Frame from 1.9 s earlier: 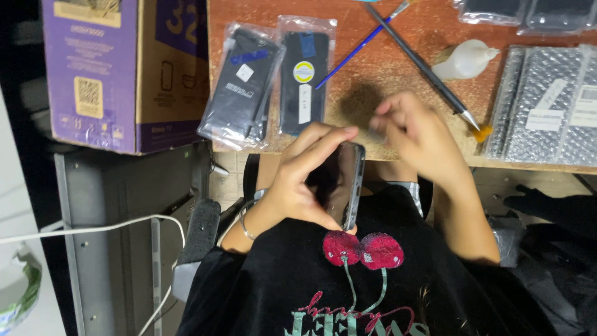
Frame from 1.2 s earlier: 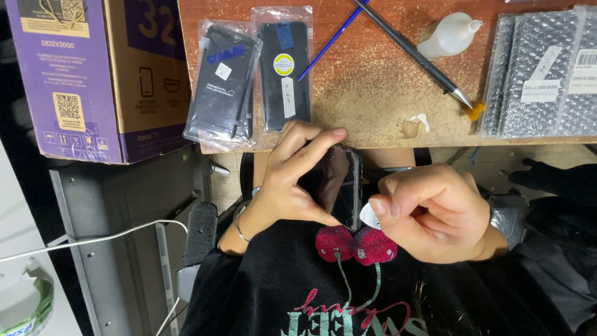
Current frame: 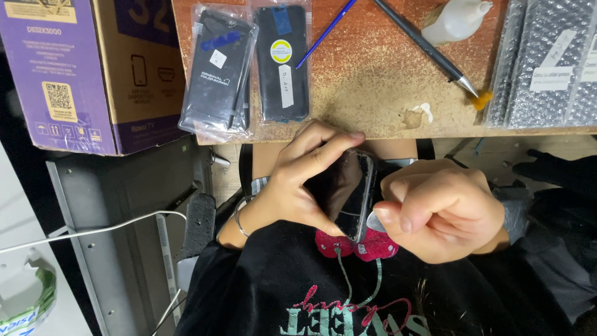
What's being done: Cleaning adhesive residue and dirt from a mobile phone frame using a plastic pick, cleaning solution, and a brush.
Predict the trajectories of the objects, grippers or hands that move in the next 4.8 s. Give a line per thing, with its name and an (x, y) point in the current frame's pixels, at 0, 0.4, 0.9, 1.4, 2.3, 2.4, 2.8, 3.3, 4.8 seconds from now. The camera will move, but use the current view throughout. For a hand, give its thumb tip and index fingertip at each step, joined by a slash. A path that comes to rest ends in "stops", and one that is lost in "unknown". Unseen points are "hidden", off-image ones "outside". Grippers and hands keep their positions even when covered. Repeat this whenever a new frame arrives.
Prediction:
black phone frame with screen: (347, 192) (348, 189) (344, 177) (348, 192) (349, 189) (351, 191) (354, 189) (351, 183) (325, 165)
gray plastic pick: (375, 221) (377, 218) (375, 206) (387, 217) (374, 215) hidden hidden hidden (392, 217)
left hand: (340, 238)/(356, 136) (350, 232)/(354, 133) (344, 221)/(340, 124) (342, 238)/(352, 131) (346, 236)/(357, 132) (344, 238)/(359, 136) (364, 229)/(371, 138) (359, 225)/(363, 129) (336, 214)/(310, 108)
right hand: (383, 212)/(406, 218) (380, 209)/(404, 220) (382, 196)/(399, 212) (404, 205)/(428, 199) (379, 213)/(429, 228) (381, 225)/(409, 233) (405, 223)/(386, 225) (377, 210)/(397, 219) (408, 224)/(409, 209)

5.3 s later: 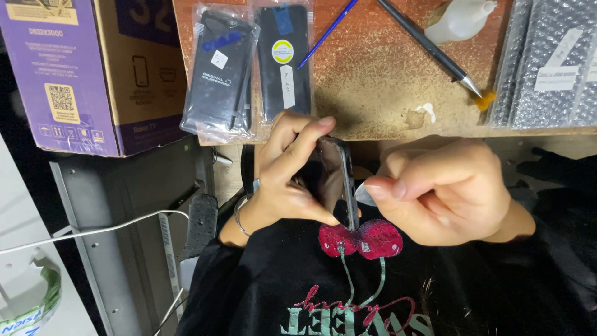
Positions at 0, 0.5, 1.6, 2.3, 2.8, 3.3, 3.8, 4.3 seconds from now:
black phone frame with screen: (333, 180) (327, 177) (326, 192) (330, 193) (339, 198) (332, 181) (321, 168) (323, 188)
gray plastic pick: (365, 194) (354, 217) (343, 217) (348, 226) (352, 227) (355, 229) (359, 230) (436, 226)
left hand: (354, 224)/(326, 121) (332, 227)/(323, 120) (319, 239)/(335, 132) (327, 240)/(343, 133) (343, 243)/(358, 146) (341, 237)/(355, 128) (350, 219)/(312, 100) (335, 249)/(320, 113)
right hand: (374, 189)/(403, 197) (356, 212)/(404, 226) (351, 208)/(376, 206) (354, 217)/(378, 226) (343, 244)/(368, 253) (345, 244)/(378, 250) (374, 207)/(401, 198) (387, 245)/(391, 197)

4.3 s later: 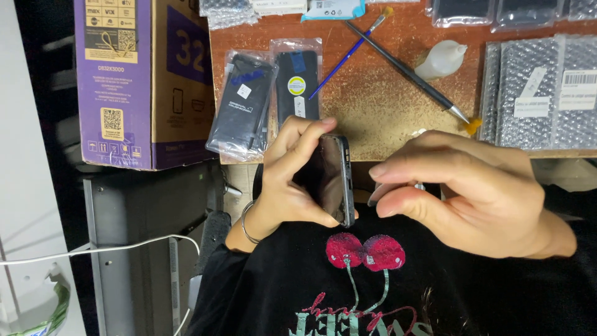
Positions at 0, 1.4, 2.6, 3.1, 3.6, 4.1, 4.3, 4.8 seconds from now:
black phone frame with screen: (331, 178) (333, 177) (330, 176) (327, 162) (323, 186) (347, 181) stops
gray plastic pick: (417, 188) (359, 207) (352, 186) (343, 229) (371, 133) (377, 147) (376, 155) (366, 184)
left hand: (341, 229)/(329, 120) (352, 217)/(337, 128) (355, 213)/(327, 121) (325, 211)/(345, 125) (280, 190)/(368, 155) (348, 234)/(360, 138) (355, 239)/(358, 139) (353, 235)/(358, 134)
right hand: (381, 206)/(382, 168) (355, 225)/(389, 216) (363, 191)/(368, 167) (349, 232)/(353, 219) (378, 134)/(396, 117) (391, 142)/(400, 123) (390, 142)/(394, 130) (374, 177)/(378, 160)

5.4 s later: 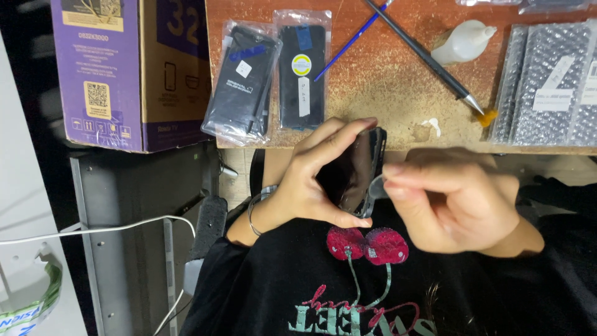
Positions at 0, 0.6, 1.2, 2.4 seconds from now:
black phone frame with screen: (357, 172) (353, 165) (346, 145) (318, 158)
gray plastic pick: (378, 188) (401, 171) (379, 189) (389, 101)
left hand: (367, 231)/(370, 121) (373, 206)/(344, 113) (373, 179)/(333, 99) (243, 146)/(370, 117)
right hand: (390, 188)/(376, 176) (417, 164)/(431, 150) (388, 190)/(394, 173) (395, 101)/(402, 97)

